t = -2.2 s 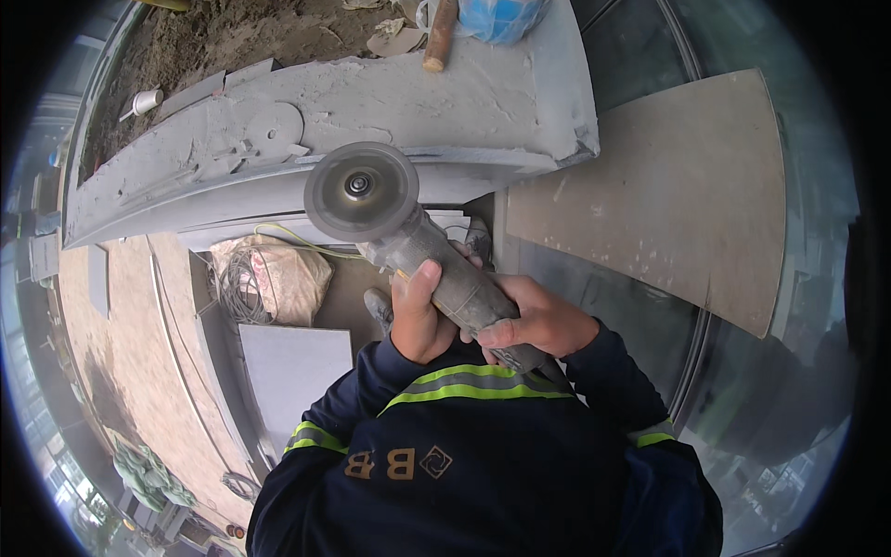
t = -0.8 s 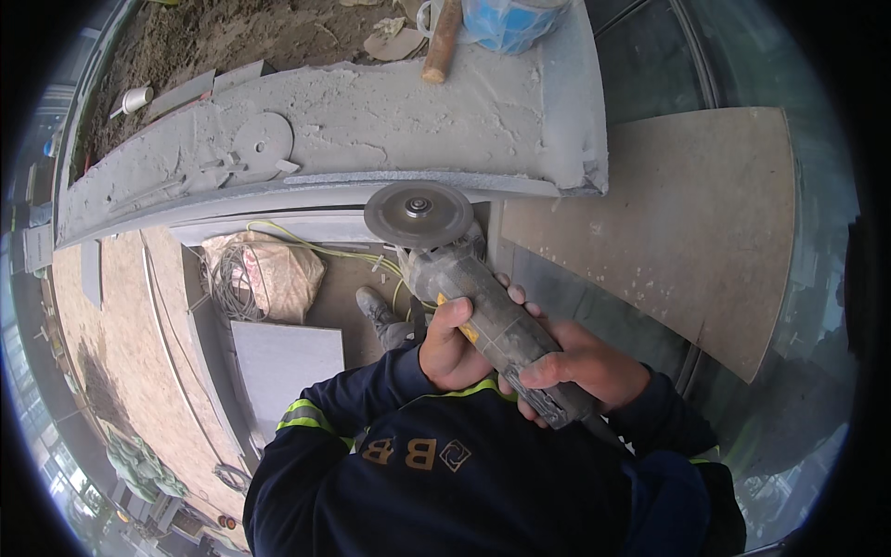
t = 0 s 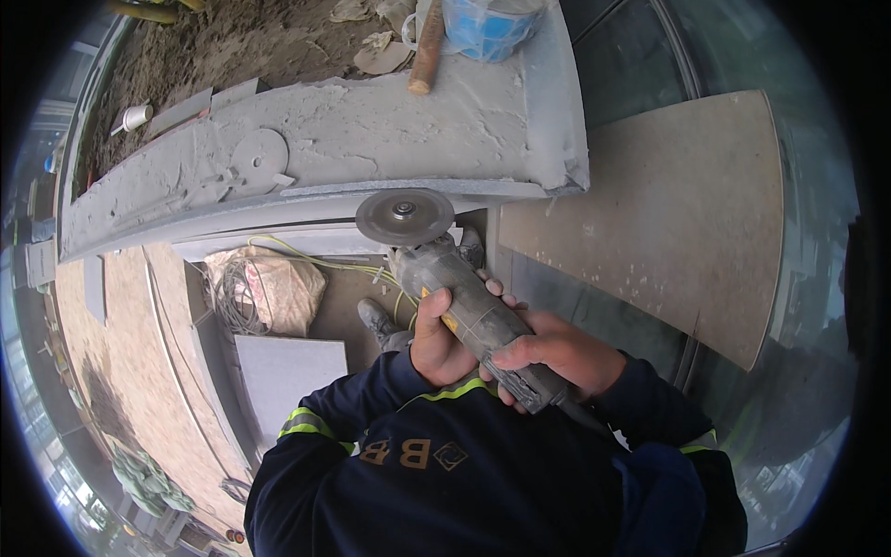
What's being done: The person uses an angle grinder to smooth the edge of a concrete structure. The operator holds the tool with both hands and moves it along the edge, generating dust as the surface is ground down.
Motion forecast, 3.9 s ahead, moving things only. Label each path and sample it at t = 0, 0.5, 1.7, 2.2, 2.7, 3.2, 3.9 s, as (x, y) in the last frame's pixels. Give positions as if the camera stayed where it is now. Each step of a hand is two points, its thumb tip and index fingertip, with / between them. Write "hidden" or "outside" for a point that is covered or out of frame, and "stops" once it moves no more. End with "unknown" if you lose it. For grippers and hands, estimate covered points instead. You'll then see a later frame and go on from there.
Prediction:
grey corded angle grinder: (459, 299) (469, 302) (331, 340) (363, 270) (495, 260) (512, 264) (502, 260)
left hand: (434, 293)/(481, 275) (442, 294)/(497, 285) (276, 386)/(313, 242) (380, 288)/(366, 224) (510, 277)/(505, 231) (536, 277)/(523, 234) (530, 271)/(515, 227)
right hand: (497, 355)/(484, 356) (509, 362)/(490, 355) (439, 426)/(396, 382) (456, 286)/(447, 244) (555, 299)/(555, 253) (555, 286)/(565, 251) (557, 279)/(562, 242)

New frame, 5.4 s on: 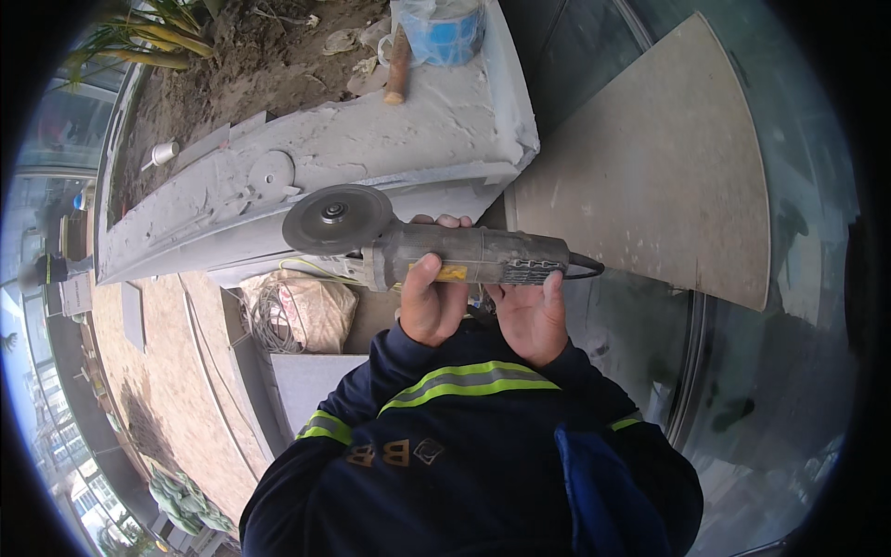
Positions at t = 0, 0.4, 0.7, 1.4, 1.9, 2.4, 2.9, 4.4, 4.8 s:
grey corded angle grinder: (434, 251) (455, 236) (457, 238) (451, 238) (455, 235) (463, 233) (456, 229) stops
left hand: (431, 263)/(429, 221) (484, 268)/(479, 214) (511, 298)/(535, 262) (501, 246)/(520, 208) (505, 239)/(520, 205) (512, 240)/(528, 206) (500, 240)/(520, 205) stops
right hand: (563, 272)/(519, 244) (596, 229)/(577, 206) (582, 227)/(571, 211) (570, 235)/(558, 220) (571, 227)/(559, 215) (578, 227)/(567, 219) (562, 227)/(555, 216) (560, 224)/(555, 214) (551, 219)/(546, 210)

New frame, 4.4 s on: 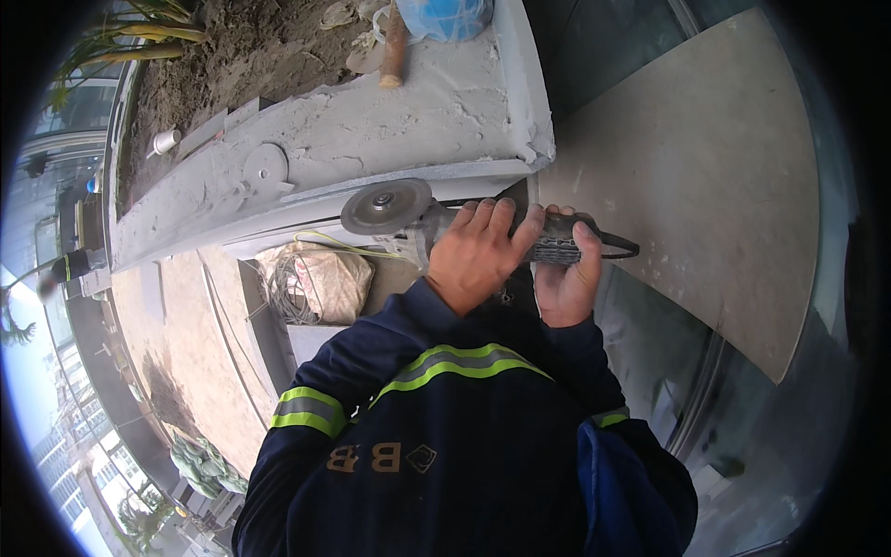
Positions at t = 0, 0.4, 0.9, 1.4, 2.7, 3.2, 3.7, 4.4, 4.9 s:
grey corded angle grinder: (464, 228) (460, 228) (441, 219) (461, 228) (472, 230) (450, 214) (475, 225) (471, 223) (455, 213)
left hand: (511, 241)/(533, 205) (505, 237)/(528, 202) (480, 231)/(501, 194) (507, 241)/(528, 205) (513, 243)/(537, 209) (488, 227)/(509, 190) (519, 240)/(541, 205) (517, 239)/(542, 204) (501, 224)/(520, 188)
right hand: (577, 228)/(573, 215) (569, 223)/(563, 210) (542, 214)/(535, 203) (571, 226)/(565, 214) (579, 232)/(577, 219) (550, 206)/(543, 198) (583, 226)/(578, 215) (581, 224)/(577, 213) (560, 205)/(554, 197)

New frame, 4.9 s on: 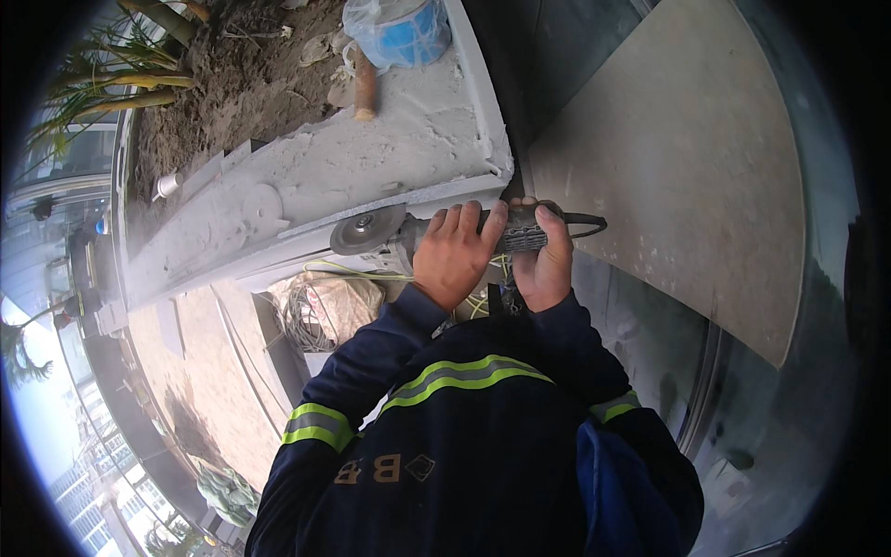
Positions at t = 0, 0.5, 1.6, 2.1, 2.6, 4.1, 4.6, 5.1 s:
grey corded angle grinder: (440, 233) (464, 238) (460, 234) (449, 230) (456, 229) (476, 229) (479, 222) (477, 221)
left hand: (486, 238)/(499, 202) (511, 246)/(528, 210) (508, 244)/(521, 209) (493, 238)/(507, 203) (502, 236)/(514, 201) (530, 235)/(536, 203) stops
right hand: (542, 212)/(536, 205) (570, 226)/(566, 215) (564, 222)/(561, 211) (547, 215)/(545, 206) (558, 212)/(550, 201) (590, 207)/(570, 198) (593, 206)/(574, 194) (587, 201)/(567, 191)

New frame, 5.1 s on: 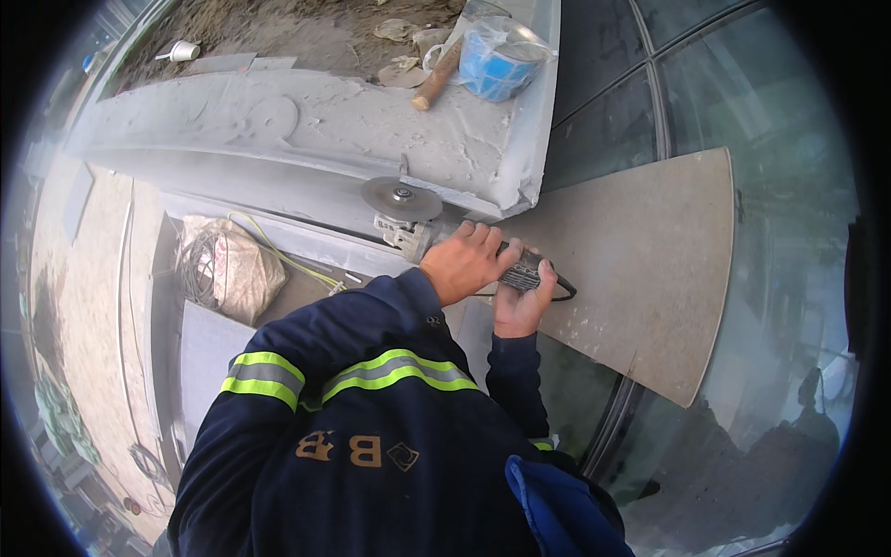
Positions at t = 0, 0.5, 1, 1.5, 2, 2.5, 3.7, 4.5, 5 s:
left hand: (491, 264)/(509, 241) (482, 259)/(504, 238) (477, 252)/(503, 231) (488, 265)/(515, 246) (475, 252)/(502, 232) (491, 269)/(517, 249) (478, 260)/(504, 240) (476, 258)/(505, 237) (483, 271)/(517, 249)
right hand: (546, 264)/(532, 250) (540, 260)/(526, 246) (532, 252)/(522, 242) (540, 269)/(536, 259) (528, 254)/(523, 245) (543, 273)/(539, 265) (528, 265)/(524, 257) (527, 261)/(525, 253) (537, 274)/(536, 266)

